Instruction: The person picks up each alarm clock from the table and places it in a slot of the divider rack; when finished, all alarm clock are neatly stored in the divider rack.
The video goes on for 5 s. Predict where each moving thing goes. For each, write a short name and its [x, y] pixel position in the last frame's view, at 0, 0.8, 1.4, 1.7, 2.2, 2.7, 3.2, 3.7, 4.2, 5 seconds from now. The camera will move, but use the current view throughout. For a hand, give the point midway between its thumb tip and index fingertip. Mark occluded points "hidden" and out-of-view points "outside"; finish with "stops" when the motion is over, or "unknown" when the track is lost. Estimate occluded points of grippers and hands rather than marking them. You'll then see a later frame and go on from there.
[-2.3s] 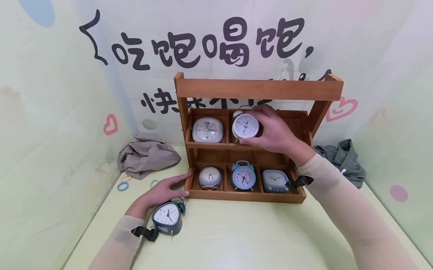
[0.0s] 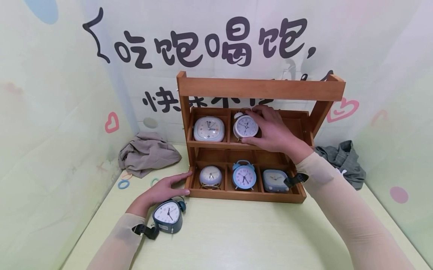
dark teal triangular alarm clock: [168, 215] [168, 215] [168, 215] [168, 215] [168, 215] [168, 215] [178, 218] [204, 222] [206, 222] [213, 222]
right hand: [245, 127] [250, 128] [225, 179] [207, 208] [189, 226] [174, 228] [185, 230] [211, 231] [203, 222] [209, 225]

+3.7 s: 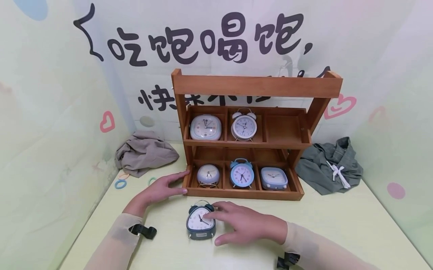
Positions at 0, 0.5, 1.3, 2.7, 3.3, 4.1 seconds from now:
dark teal triangular alarm clock: [201, 221] [203, 221] [210, 221] [287, 134] [284, 125] [282, 127]
right hand: [208, 230] [201, 221] [206, 224] [285, 136] [284, 126] [282, 128]

